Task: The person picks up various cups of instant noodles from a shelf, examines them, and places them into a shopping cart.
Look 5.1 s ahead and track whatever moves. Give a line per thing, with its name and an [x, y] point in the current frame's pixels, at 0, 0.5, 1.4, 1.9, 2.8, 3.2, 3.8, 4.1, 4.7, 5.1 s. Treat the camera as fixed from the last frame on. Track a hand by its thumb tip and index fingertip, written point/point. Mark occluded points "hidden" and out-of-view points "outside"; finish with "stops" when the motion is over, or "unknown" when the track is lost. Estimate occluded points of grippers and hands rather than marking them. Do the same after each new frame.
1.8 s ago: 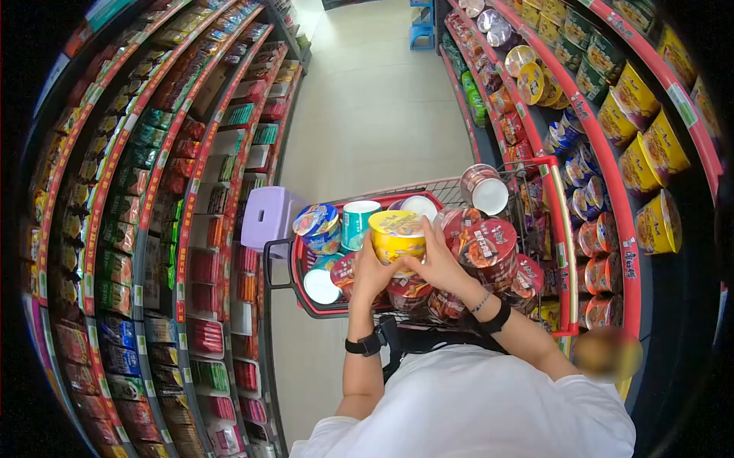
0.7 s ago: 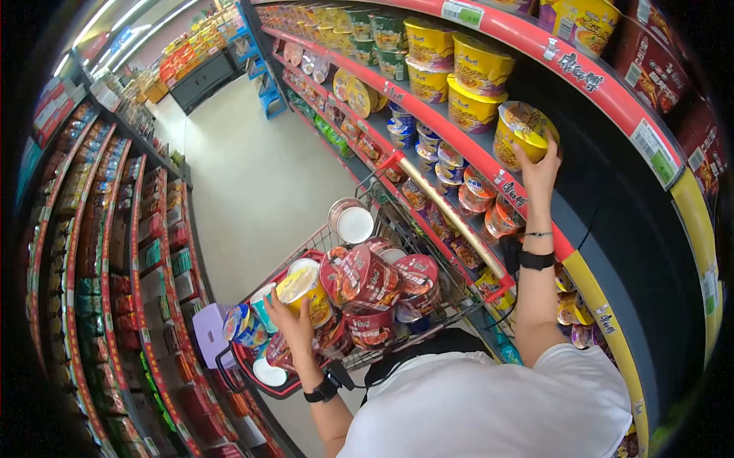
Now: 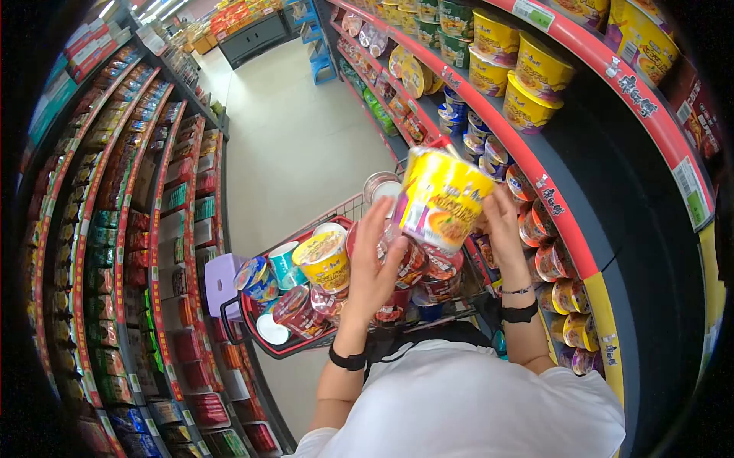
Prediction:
yellow instant noodle cup: [443, 200] [431, 182] [417, 203] [410, 200] [388, 158] [379, 135] [371, 117] stops
yellow instant noodle cup: [542, 66] [542, 66] [542, 66] [542, 66] [542, 66] [542, 66] [542, 66] [542, 66] [516, 71] [374, 99]
shopping cart with red trim: [373, 269] [373, 269] [373, 269] [366, 257] [356, 215] [350, 193] [351, 176] [353, 164] [342, 174] [342, 174]
left hand: [403, 240]/[389, 204] [406, 207]/[401, 180] [412, 210]/[407, 208] [398, 205]/[398, 209] [371, 153]/[376, 165] [363, 132]/[369, 143] [359, 115]/[365, 117] [357, 107]/[357, 107] [413, 114]/[419, 95] [365, 115]/[343, 92]
right hand: [487, 195]/[479, 178] [451, 187]/[459, 170] [468, 218]/[473, 209] [452, 267]/[454, 269] [426, 217]/[434, 224] [421, 183]/[428, 191] [412, 155]/[422, 160] [419, 134]/[422, 127] [507, 78]/[562, 78] [370, 96]/[398, 69]

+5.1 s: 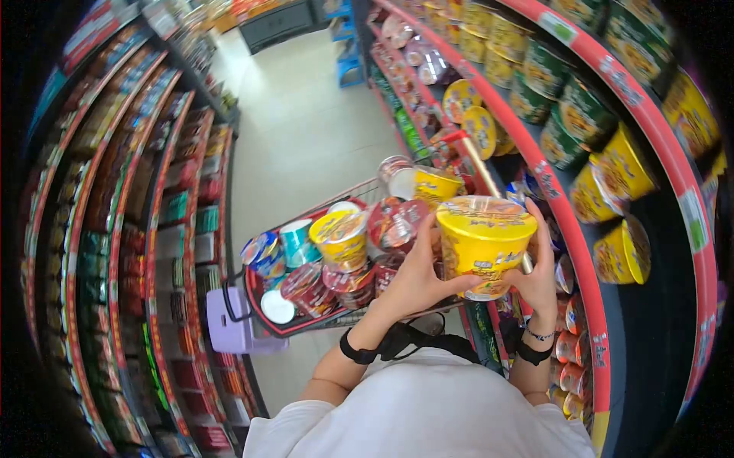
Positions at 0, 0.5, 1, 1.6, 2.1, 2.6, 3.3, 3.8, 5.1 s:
yellow instant noodle cup: [484, 244] [323, 240] [291, 254] [297, 250] stops
yellow instant noodle cup: [622, 252] [622, 252] [622, 252] [622, 252] [629, 259] [524, 270] [513, 259] [516, 261] [510, 260]
yellow instant noodle cup: [626, 164] [626, 164] [626, 164] [626, 164] [626, 164] [626, 164] [626, 164] [626, 164] [493, 212]
left hand: [477, 284]/[438, 210] [328, 284]/[289, 237] [294, 263]/[269, 254] [384, 242]/[363, 203] [534, 316]/[550, 278] [504, 279]/[496, 237] [491, 284]/[491, 256] [501, 290]/[498, 261] [480, 218]/[478, 207]
right hand: [499, 276]/[523, 203] [344, 279]/[340, 229] [302, 263]/[296, 241] [432, 242]/[430, 226] [619, 268]/[640, 269] [558, 262]/[559, 237] [513, 267]/[534, 262] [570, 259]/[592, 252] [503, 216]/[517, 214]

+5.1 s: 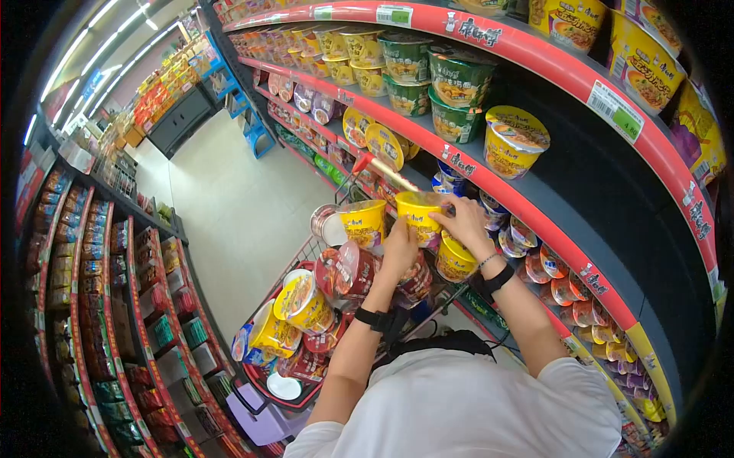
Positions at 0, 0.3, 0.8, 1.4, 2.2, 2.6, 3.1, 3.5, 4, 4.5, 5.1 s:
yellow instant noodle cup: [421, 216] [426, 217] [424, 215] [421, 220] [415, 212] [413, 213] [412, 204] [411, 198] stops
yellow instant noodle cup: [514, 142] [514, 142] [509, 142] [410, 161] [373, 175] [368, 178] stops
green instant noodle cup: [461, 77] [461, 77] [461, 77] [461, 77] [461, 77] [461, 77] [458, 75] [432, 134] [404, 196] [408, 235] [399, 235]
left hand: [412, 228]/[406, 219] [419, 234]/[411, 220] [427, 234]/[418, 212] [401, 198]/[387, 172] [404, 212]/[393, 195] [410, 218]/[394, 199] [438, 224]/[422, 198] [421, 206]/[379, 174] [381, 231]/[359, 208] [400, 258]/[379, 237] [398, 250]/[391, 236]
right hand: [432, 216]/[446, 206] [459, 193]/[462, 183] [526, 161]/[543, 144] [415, 173]/[434, 153] [387, 183]/[381, 162] [380, 176]/[379, 154] [451, 85]/[487, 55] [455, 145]/[472, 110] [442, 195]/[441, 177] [441, 236]/[437, 220] [463, 124]/[472, 103]

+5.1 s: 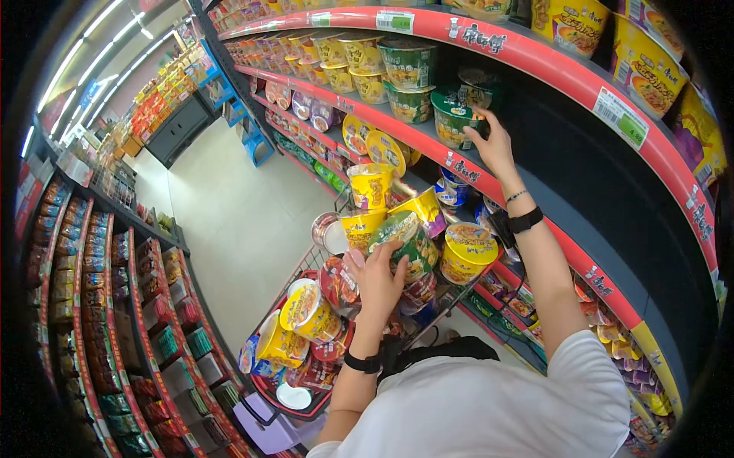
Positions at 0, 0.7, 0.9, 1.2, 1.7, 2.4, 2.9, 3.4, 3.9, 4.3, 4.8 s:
green instant noodle cup: [456, 118] [429, 222] [407, 219] [336, 234] [255, 365] [258, 381] [259, 382] [259, 391] [265, 387] [259, 390] [256, 391]
left hand: [404, 259]/[398, 246] [418, 253]/[387, 224] [408, 263]/[361, 233] [351, 277]/[286, 260] [264, 385]/[218, 372] [263, 388]/[232, 386] [267, 393]/[233, 387] [250, 398]/[245, 407] [249, 400]/[250, 406] [230, 405]/[235, 400] [289, 313]/[282, 297]
right hand: [465, 130]/[474, 109] [466, 196]/[455, 177] [446, 198]/[444, 171] [370, 239]/[367, 202] [295, 379]/[266, 349] [285, 393]/[274, 378] [287, 385]/[282, 379] [287, 384]/[284, 379] [289, 384]/[285, 377] [290, 381]/[284, 375] [338, 303]/[328, 291]

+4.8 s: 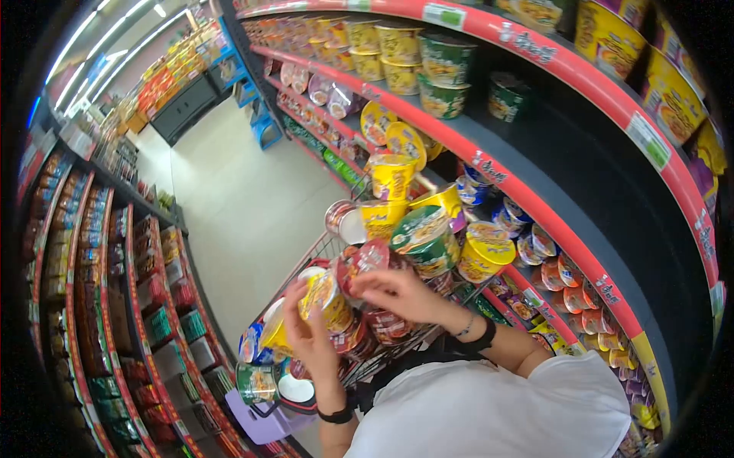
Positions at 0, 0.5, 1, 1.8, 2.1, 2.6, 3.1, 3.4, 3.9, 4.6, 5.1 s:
green instant noodle cup: [507, 96] [508, 97] [506, 102] [425, 263] [391, 290] [380, 283] [389, 262] [355, 285] [276, 367] [265, 379] [269, 379]
left hand: [313, 305]/[306, 286] [514, 257]/[512, 238] [507, 278]/[501, 260] [401, 284]/[364, 248] [360, 307]/[322, 278] [382, 307]/[314, 283] [412, 305]/[325, 274] [380, 324]/[289, 301] [308, 388]/[241, 384] [275, 384]/[255, 399] [281, 383]/[250, 398]
right hand: [365, 296]/[353, 282] [515, 111]/[526, 100] [512, 104]/[521, 92] [459, 260]/[439, 216] [408, 270]/[391, 239] [412, 253]/[397, 226] [427, 295]/[415, 227] [395, 326]/[377, 253] [314, 375]/[280, 336] [293, 387]/[276, 368] [301, 386]/[284, 371]

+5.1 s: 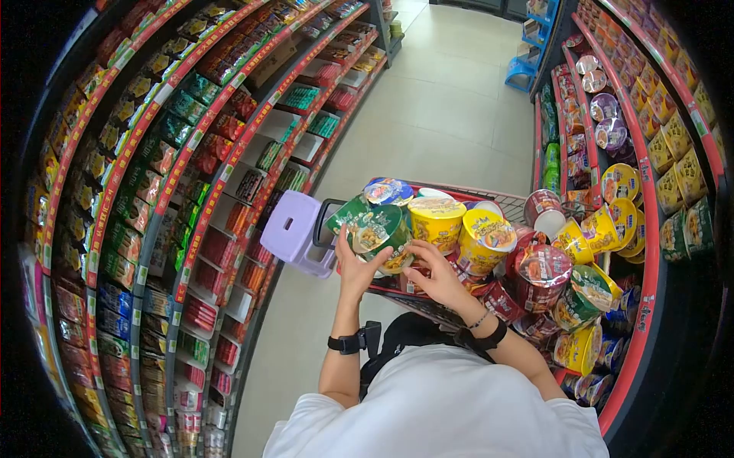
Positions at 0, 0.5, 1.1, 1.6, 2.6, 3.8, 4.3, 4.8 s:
green instant noodle cup: [700, 226] [700, 226] [700, 226] [698, 223] [617, 321] [618, 349] [611, 370] [611, 372]
left hand: [389, 251]/[342, 227] [398, 231]/[377, 209] [596, 314]/[608, 290] [604, 330]/[614, 307] [631, 302]/[636, 282] [624, 335]/[622, 320] [621, 357]/[621, 345] [621, 362]/[621, 347]
right hand: [405, 273]/[407, 247] [450, 264]/[449, 245] [650, 286]/[659, 276] [701, 228]/[712, 231] [650, 326]/[623, 335] [665, 353]/[656, 346] [655, 381]/[650, 370] [653, 385]/[649, 371]

